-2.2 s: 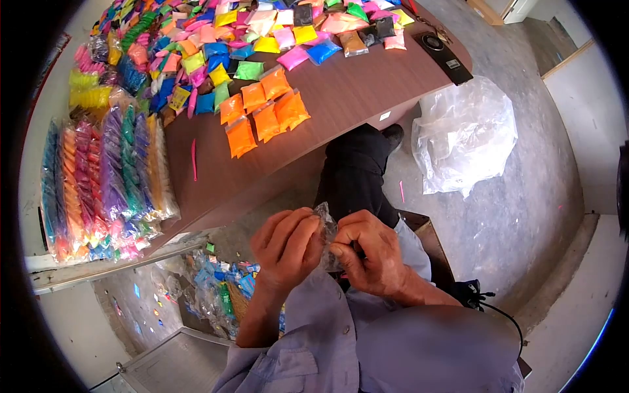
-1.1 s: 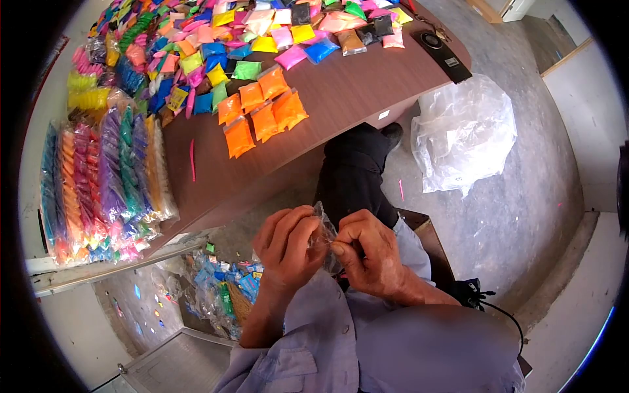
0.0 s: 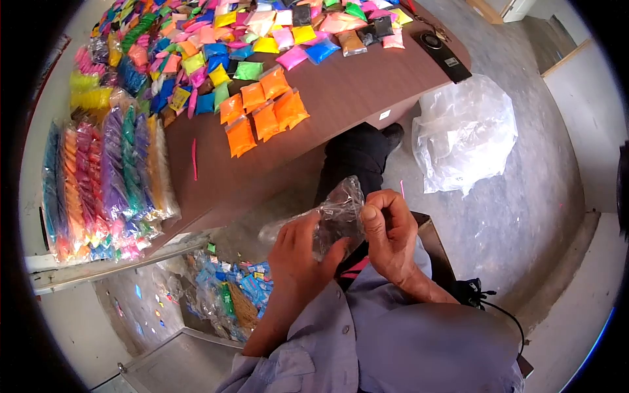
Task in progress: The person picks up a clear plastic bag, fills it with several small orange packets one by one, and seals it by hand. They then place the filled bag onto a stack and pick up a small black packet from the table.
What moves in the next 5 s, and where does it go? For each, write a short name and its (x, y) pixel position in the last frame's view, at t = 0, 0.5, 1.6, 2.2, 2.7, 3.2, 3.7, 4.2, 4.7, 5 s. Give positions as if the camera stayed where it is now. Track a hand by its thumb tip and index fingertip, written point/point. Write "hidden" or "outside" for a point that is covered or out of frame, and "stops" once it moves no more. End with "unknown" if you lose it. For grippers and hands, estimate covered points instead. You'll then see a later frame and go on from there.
clear plastic bag: (322, 218) (335, 220) (362, 208) (366, 201) (371, 205) (371, 216) (368, 211) (374, 201) (371, 190) (378, 187)
left hand: (334, 239)/(319, 217) (338, 246)/(338, 235) (363, 272)/(352, 235) (352, 266)/(345, 260) (323, 244)/(309, 235) (315, 234)/(310, 233) (311, 234)/(307, 234) (318, 223)/(312, 228) (348, 250)/(343, 255) (359, 261)/(357, 259)
right hand: (366, 206)/(368, 208) (393, 182)/(374, 176) (404, 172)/(394, 180) (418, 159)/(410, 167) (429, 158)/(415, 165) (432, 158)/(423, 161) (417, 157)/(405, 152) (459, 194)/(448, 191) (350, 203)/(348, 179) (347, 206)/(358, 169)

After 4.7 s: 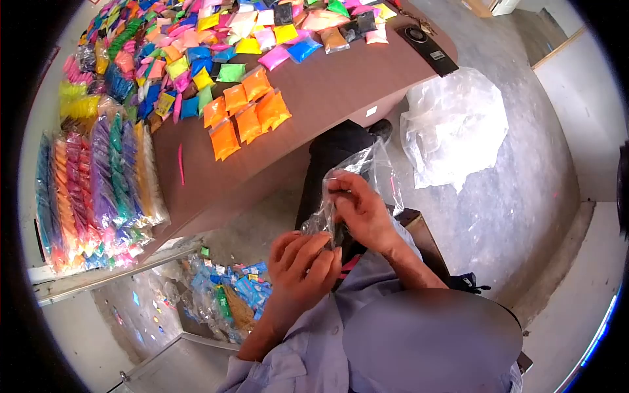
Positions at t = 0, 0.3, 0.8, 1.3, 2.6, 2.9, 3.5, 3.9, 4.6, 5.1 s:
clear plastic bag: (356, 189) (363, 185) (359, 183) (360, 185) (362, 192) (361, 197) (353, 202) (352, 199) (375, 196) (375, 199)
left hand: (334, 250)/(328, 256) (346, 261)/(343, 259) (321, 241)/(309, 222) (311, 236)/(301, 221) (300, 240)/(297, 242) (302, 242)/(295, 249) (290, 234)/(294, 234) (287, 235)/(296, 238) (295, 231)/(304, 229) (296, 232)/(305, 235)
right hand: (335, 202)/(333, 178) (331, 205)/(343, 167) (358, 196)/(354, 168) (367, 180)/(350, 172) (439, 148)/(428, 134) (433, 147)/(421, 132) (423, 144)/(411, 133) (425, 145)/(409, 135) (327, 222)/(322, 215) (331, 216)/(321, 215)

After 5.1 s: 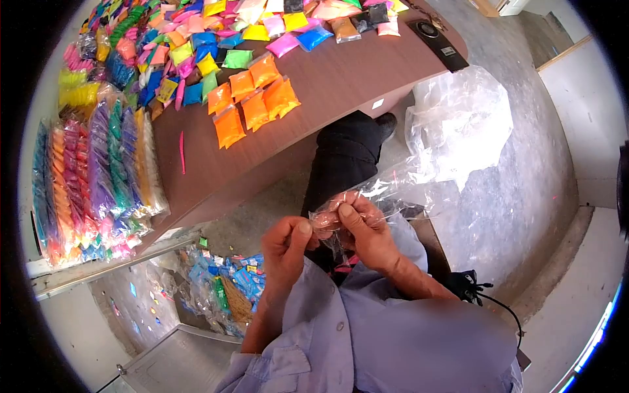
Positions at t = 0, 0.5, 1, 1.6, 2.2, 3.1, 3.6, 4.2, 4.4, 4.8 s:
clear plastic bag: (385, 192) (383, 189) (347, 180) (339, 212) (337, 196) (362, 63) (380, 50) (366, 47) (365, 51) (364, 43)
left hand: (303, 224)/(312, 227) (291, 214)/(293, 211) (259, 205)/(269, 204) (249, 197)/(259, 201) (248, 192)/(255, 193) (407, 131)/(394, 88) (385, 143)/(390, 115) (391, 122)/(400, 96) (377, 125)/(384, 100) (371, 120)/(374, 100)
right hand: (340, 208)/(329, 207) (327, 216)/(319, 205) (341, 203)/(329, 209) (423, 165)/(408, 171) (416, 159)/(409, 161) (461, 86)/(446, 89) (455, 77)/(442, 83) (433, 76)/(421, 80) (431, 75)/(417, 79) (439, 76)/(435, 80)

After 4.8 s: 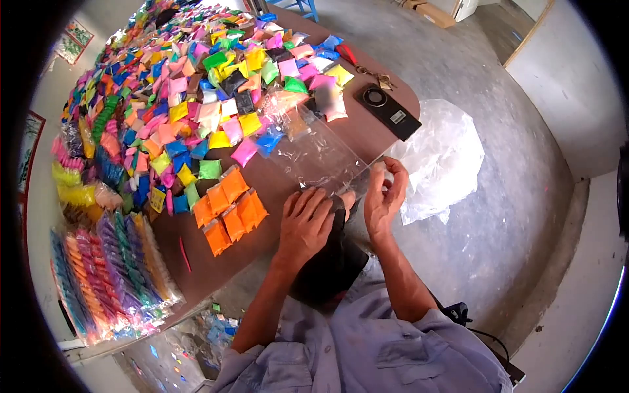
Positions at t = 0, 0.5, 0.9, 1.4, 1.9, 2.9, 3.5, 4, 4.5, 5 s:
clear plastic bag: (311, 147) (313, 148) (309, 146) (306, 144) (290, 145) (287, 157) (280, 153) (280, 154) (284, 148) (286, 144)
small orange packet: (253, 208) (253, 208) (253, 208) (253, 208) (253, 208) (255, 207) (295, 165) (313, 169) (324, 165) (326, 164)
left hand: (330, 217)/(329, 201) (333, 211)/(315, 185) (335, 213)/(311, 180) (335, 205)/(305, 173) (323, 212)/(307, 182) (247, 203)/(239, 197) (290, 173)/(287, 165) (305, 178)/(301, 168) (314, 177)/(313, 163) (316, 176)/(317, 163)
right hand: (383, 164)/(382, 164) (337, 184)/(341, 160) (343, 176)/(340, 156) (346, 175)/(344, 155) (326, 160)/(324, 145) (318, 164)/(320, 148) (316, 164)/(315, 150) (328, 161)/(325, 147) (334, 162)/(332, 150) (334, 153)/(332, 146)

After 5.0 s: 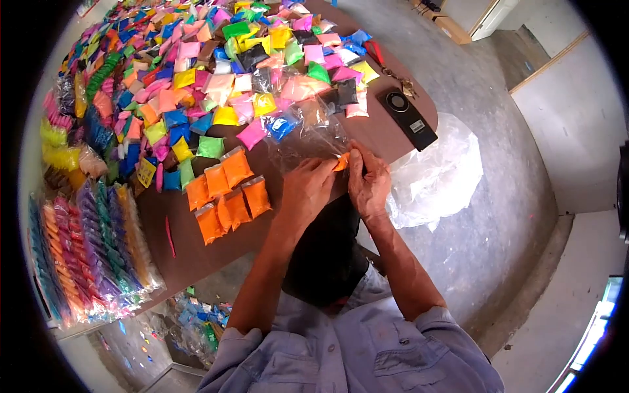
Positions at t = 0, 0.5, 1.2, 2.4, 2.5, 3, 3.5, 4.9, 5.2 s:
clear plastic bag: (305, 134) (306, 143) (318, 144) (313, 128) (311, 128) (300, 142) (299, 140) (308, 151) (305, 143)
small orange packet: (342, 162) (337, 168) (341, 169) (340, 171) (339, 171) (328, 190) stops
small orange packet: (257, 196) (257, 196) (268, 199) (344, 158) (343, 157) (329, 181) stops
small orange packet: (237, 208) (237, 208) (237, 208) (237, 208) (237, 208) (237, 208) (237, 208) (287, 165) (314, 160)
left hand: (331, 173)/(335, 159) (298, 189)/(296, 173) (268, 201)/(258, 175) (326, 165)/(325, 153) (327, 162)/(326, 151) (316, 184)/(314, 173) (321, 181)/(320, 167) (279, 176)/(276, 160) (304, 170)/(303, 160)
right hand: (355, 152)/(353, 144) (354, 155)/(354, 146) (355, 157)/(356, 146) (350, 157)/(352, 144) (348, 156)/(350, 144) (336, 163)/(337, 156) (337, 154)/(335, 144) stops

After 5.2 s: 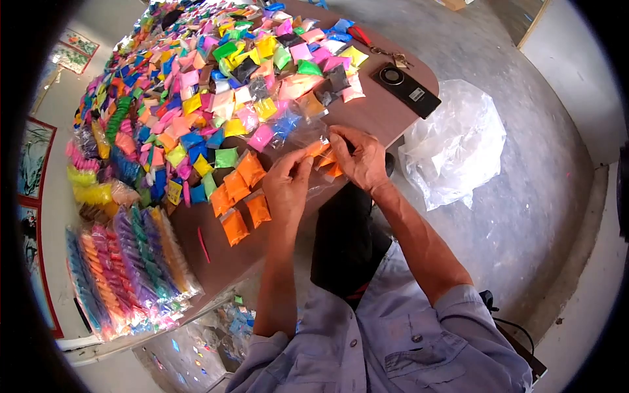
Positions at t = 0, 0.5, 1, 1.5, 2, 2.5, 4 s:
clear plastic bag: (303, 134) (304, 129) (300, 149) (300, 150) (306, 138) (303, 134) (304, 144)
small orange packet: (258, 209) (258, 209) (263, 209) (265, 202) (292, 149) (317, 139) (320, 138)
small orange packet: (234, 227) (234, 227) (234, 227) (234, 227) (234, 227) (234, 227) (241, 212)
left hand: (307, 159)/(305, 150) (317, 155)/(314, 146) (259, 194)/(251, 189) (266, 205)/(254, 193) (287, 155)/(283, 149) (302, 151)/(301, 141) (234, 215)/(224, 204)

